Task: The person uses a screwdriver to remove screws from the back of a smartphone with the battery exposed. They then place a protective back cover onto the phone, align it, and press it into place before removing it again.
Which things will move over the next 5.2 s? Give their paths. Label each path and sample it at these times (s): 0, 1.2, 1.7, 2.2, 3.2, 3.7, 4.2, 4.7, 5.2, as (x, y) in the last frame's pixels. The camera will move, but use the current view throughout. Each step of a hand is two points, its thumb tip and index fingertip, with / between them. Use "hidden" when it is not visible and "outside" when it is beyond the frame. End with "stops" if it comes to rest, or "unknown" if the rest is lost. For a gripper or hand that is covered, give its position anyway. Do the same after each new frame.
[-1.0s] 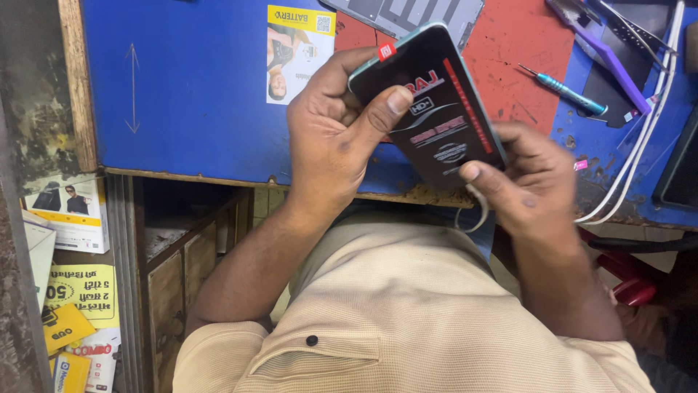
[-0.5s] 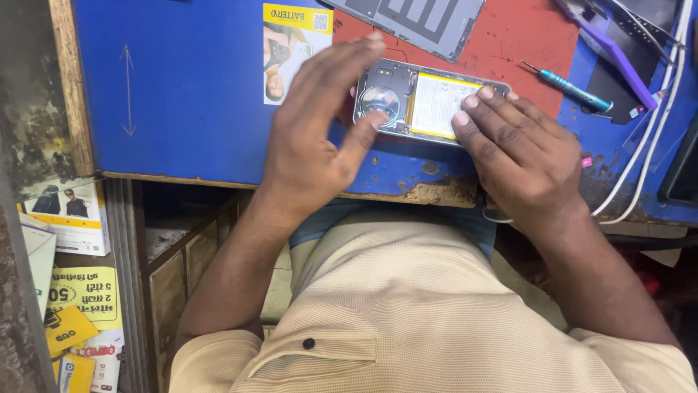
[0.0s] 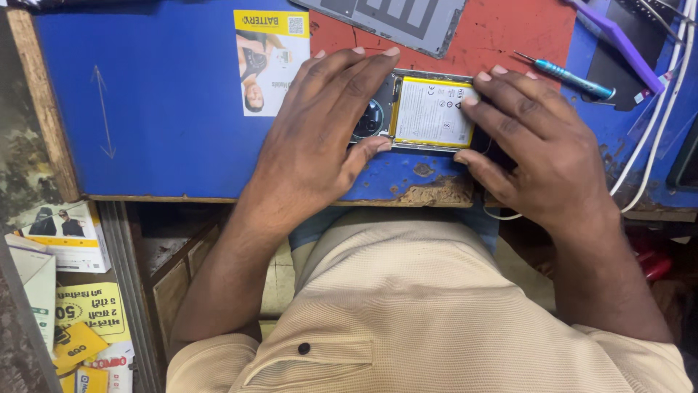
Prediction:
black glue tube with white label: hidden outside outside outside (108, 18) (119, 38) (424, 188) (466, 114) (457, 117)
left hand: (390, 148)/(390, 51) (392, 147)/(386, 52) (391, 151)/(389, 55) (391, 154)/(389, 50) (356, 127)/(338, 52) (125, 65)/(68, 36) (418, 227)/(396, 173) (356, 146)/(328, 126) (359, 131)/(341, 115)
right hand: (457, 156)/(470, 103) outside unknown

